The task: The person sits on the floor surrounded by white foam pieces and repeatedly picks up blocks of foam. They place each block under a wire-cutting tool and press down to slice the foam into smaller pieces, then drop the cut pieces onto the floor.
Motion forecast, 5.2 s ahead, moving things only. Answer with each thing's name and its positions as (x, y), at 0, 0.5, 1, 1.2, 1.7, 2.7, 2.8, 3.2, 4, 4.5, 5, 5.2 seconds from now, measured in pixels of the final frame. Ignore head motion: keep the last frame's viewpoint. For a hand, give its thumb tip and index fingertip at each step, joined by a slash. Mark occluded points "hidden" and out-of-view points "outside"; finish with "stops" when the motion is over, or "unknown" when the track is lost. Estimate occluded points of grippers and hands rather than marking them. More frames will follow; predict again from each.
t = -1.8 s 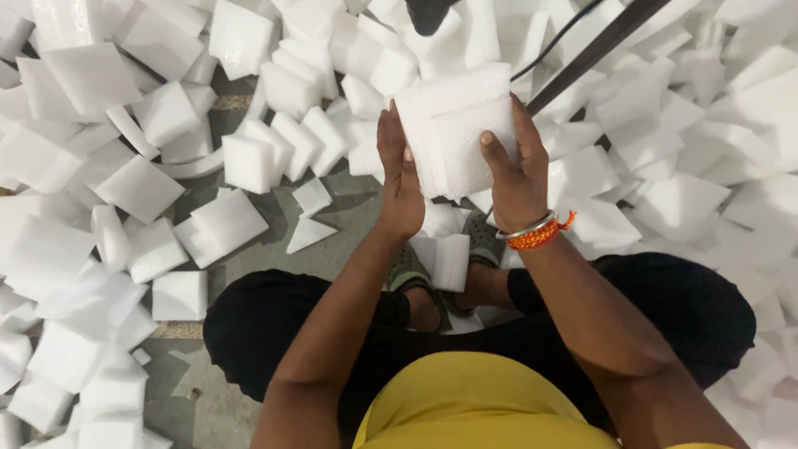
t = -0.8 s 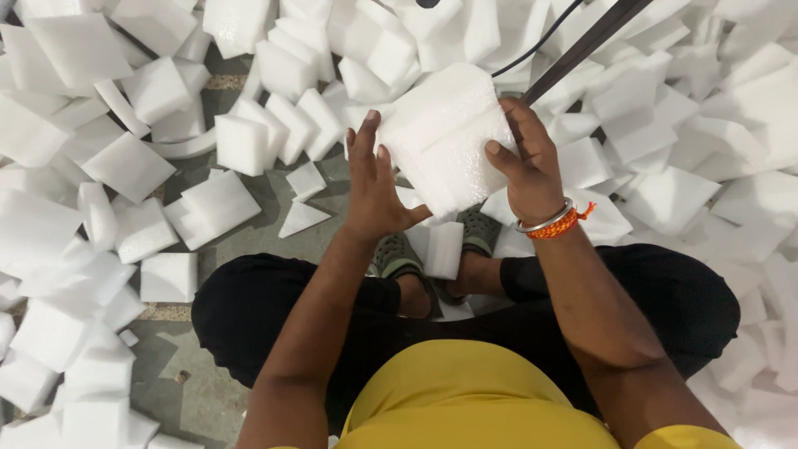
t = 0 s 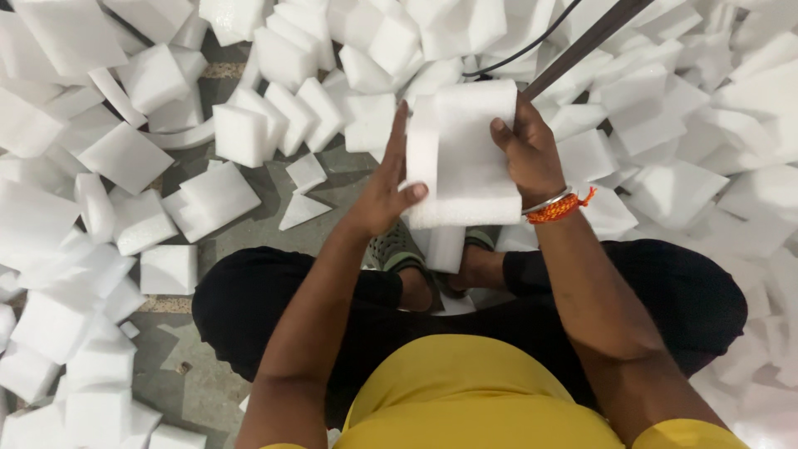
white foam corner block: (461, 155) (451, 53) (466, 3) (449, 19) (446, 121) outside hidden hidden hidden hidden hidden hidden
flat white foam square: (221, 197) (221, 197) (221, 197) (221, 197) (221, 197) (221, 197) (221, 197) (221, 197) (221, 197) (221, 197) (295, 233) (298, 238)
left hand: (420, 184)/(398, 105) (412, 54)/(394, 13) outside (393, 4)/outside (409, 161)/(389, 84) outside outside (230, 356)/(180, 362) (301, 277)/(273, 259) (262, 216)/(226, 203) (321, 207)/(310, 189) (321, 223)/(286, 200)
right hand: (494, 119)/(496, 87) (508, 63)/(501, 42) outside (479, 3)/outside (464, 171)/(476, 140) (417, 209)/(417, 191) (419, 203)/(419, 189) (436, 201)/(436, 190) (434, 210)/(436, 196) (461, 197)/(465, 184) (452, 187)/(462, 177) (462, 175)/(472, 165)

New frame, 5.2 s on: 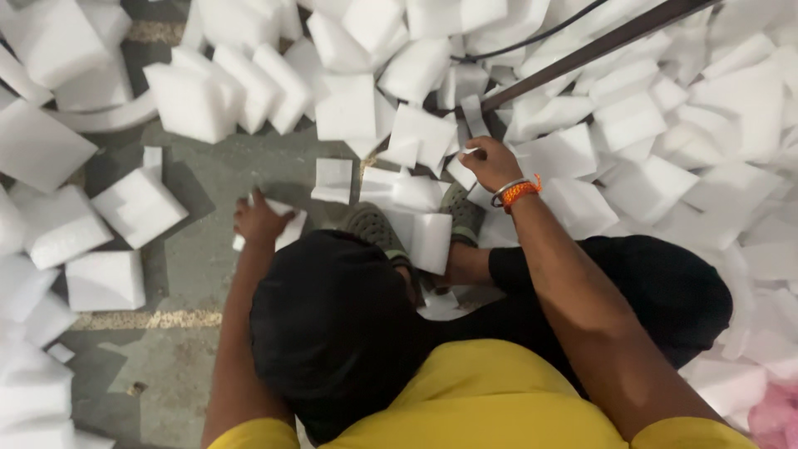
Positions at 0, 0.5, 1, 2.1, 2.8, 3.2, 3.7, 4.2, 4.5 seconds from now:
white foam corner block: hidden hidden (231, 153) (347, 190) (380, 121) (507, 131) (524, 153) (535, 144) (525, 86)
left hand: (295, 208)/(253, 180) (288, 228)/(252, 218) (214, 131)/(161, 109) (362, 162)/(330, 103) (359, 96)/(310, 45) (460, 129)/(430, 83) (503, 176)/(434, 97) (510, 145)/(461, 80) (482, 71)/(472, 53)
right hand: (460, 157)/(468, 147) outside (452, 11)/(452, 8) (455, 130)/(461, 121) (480, 85)/(502, 55) (545, 156)/(589, 76) (574, 160)/(601, 100) (586, 148)/(603, 93) (588, 79)/(580, 37)

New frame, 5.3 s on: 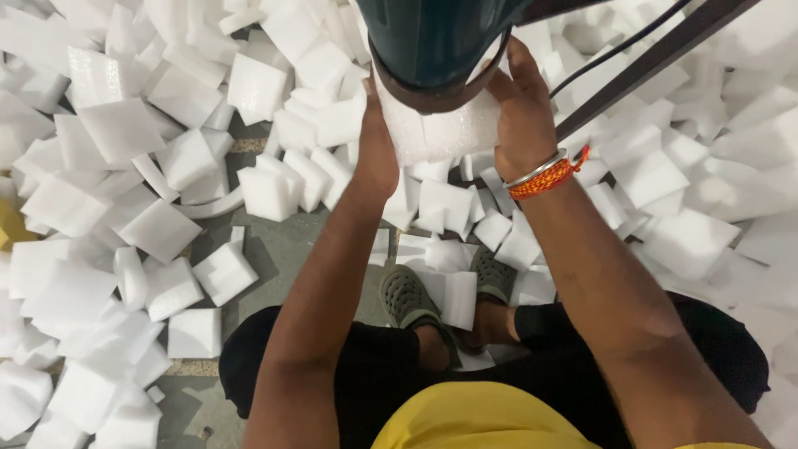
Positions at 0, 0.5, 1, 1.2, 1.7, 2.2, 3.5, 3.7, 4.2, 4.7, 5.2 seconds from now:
white foam corner block: (443, 128) (444, 177) (451, 216) (454, 211) (439, 195) (428, 127) (442, 192) (444, 209) (401, 170) (397, 109) (450, 151)
left hand: (361, 88)/(388, 55) (390, 173)/(390, 131) (428, 263)/(395, 191) (437, 275)/(388, 191) (416, 219)/(383, 169) (389, 140)/(374, 96) (401, 209)/(385, 169) (429, 266)/(385, 191) (338, 180)/(392, 174) (315, 99)/(398, 94) (395, 150)/(403, 131)
right hand: (486, 74)/(486, 37) (470, 162)/(478, 123) (491, 190)/(481, 168) (506, 187)/(482, 168) (479, 184)/(486, 150) (475, 100)/(476, 75) (474, 180)/(477, 150) (486, 187)/(468, 173) (457, 216)/(464, 166) (463, 89)/(474, 49) (479, 153)/(520, 102)

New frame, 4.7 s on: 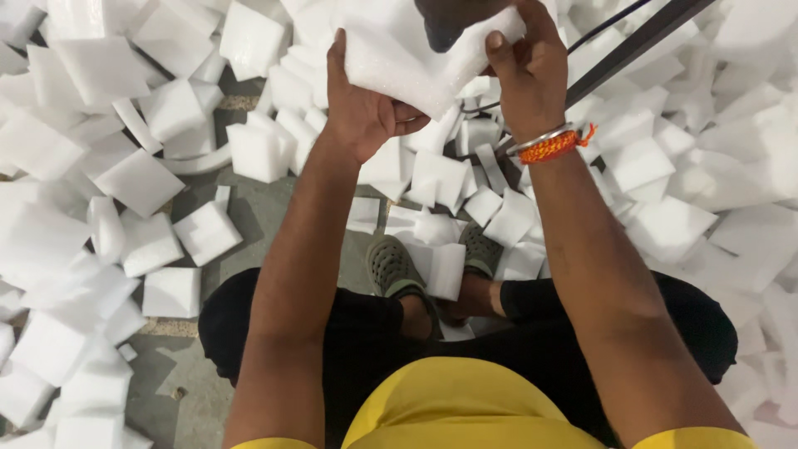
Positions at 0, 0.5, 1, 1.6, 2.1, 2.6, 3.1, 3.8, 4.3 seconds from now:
white foam corner block: (418, 60) (465, 113) (438, 139) (150, 291) hidden hidden hidden hidden hidden
thick white foam square: (253, 153) (253, 153) (253, 153) (253, 153) (253, 153) (253, 153) (253, 153) (295, 158) hidden
left hand: (334, 40)/(417, 48) (412, 103)/(417, 91) (400, 127)/(400, 109) (130, 327)/(109, 342) outside (125, 321)/(51, 344) (193, 306)/(167, 320) (346, 145)/(324, 124) (328, 108)/(317, 62)
right hand: (489, 40)/(503, 2) (493, 117)/(540, 66) (461, 129)/(495, 79) (407, 203)/(404, 182) (443, 197)/(445, 185) (480, 216)/(480, 203) (516, 220)/(521, 205) (512, 238)/(516, 224) (485, 239)/(486, 224)

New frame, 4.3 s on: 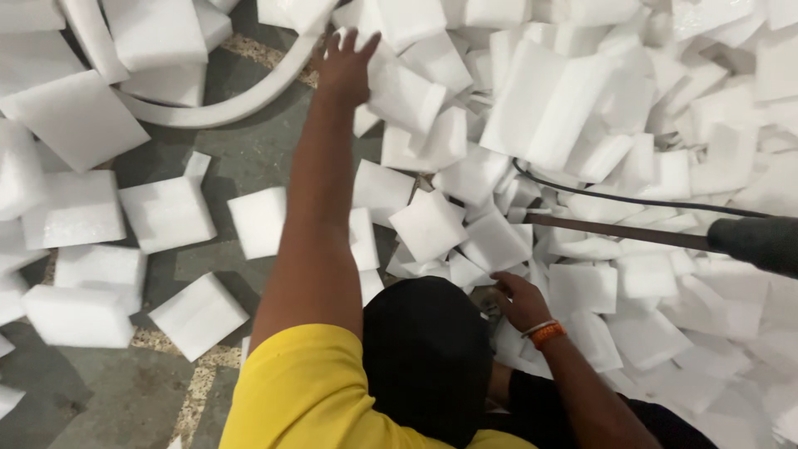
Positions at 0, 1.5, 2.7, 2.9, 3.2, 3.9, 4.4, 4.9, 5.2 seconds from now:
white foam corner block: hidden (339, 203) (518, 273) (528, 277) (533, 280) (573, 212) (581, 196) (542, 251) (521, 271)
left hand: (367, 95)/(379, 41) (305, 164)/(317, 152) (500, 312)/(454, 223) (503, 299)/(458, 208) (515, 294)/(468, 202) (538, 175)/(540, 141) (544, 145)/(551, 104) (503, 237)/(492, 181) (483, 260)/(477, 207)
right hand: (494, 292)/(494, 276) (447, 270)/(451, 255) (550, 289)/(582, 241) (563, 300)/(596, 246) (566, 298)/(598, 250) (637, 208)/(645, 156) (639, 193)/(669, 140) (575, 255)/(589, 211) (553, 271)/(560, 228)

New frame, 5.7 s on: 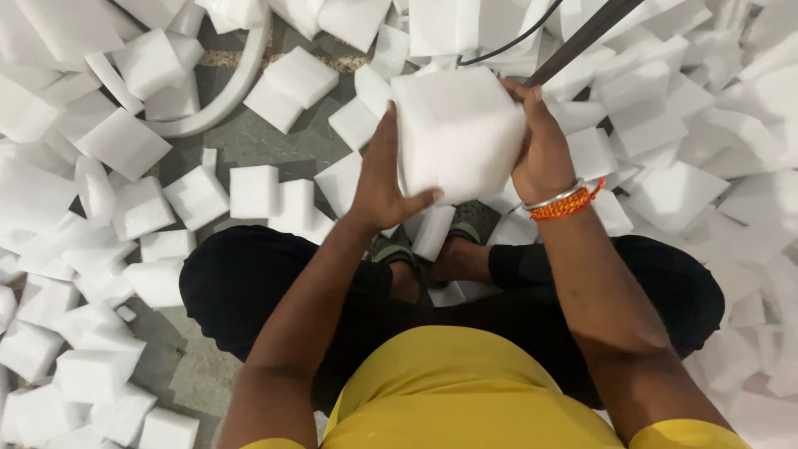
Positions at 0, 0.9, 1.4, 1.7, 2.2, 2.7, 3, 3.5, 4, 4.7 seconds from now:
white foam corner block: (456, 135) (459, 26) (469, 13) (458, 63) (443, 127) (411, 71) (412, 30) (411, 32) (433, 100) (129, 354)
left hand: (443, 190)/(389, 100) (390, 28)/(399, 0) (386, 7)/outside (407, 74)/(394, 29) (425, 157)/(389, 92) (352, 81)/(381, 79) (333, 21)/(393, 21) (346, 33)/(392, 32) (393, 102)/(401, 98) (118, 403)/(101, 380)
right hand: (523, 97)/(500, 85) (501, 36)/outside (508, 15)/outside (492, 81)/(509, 28) (484, 123)/(474, 100) (470, 106)/(490, 55) (476, 25)/outside (467, 59)/(486, 8) (464, 154)/(486, 120) (447, 165)/(448, 151)

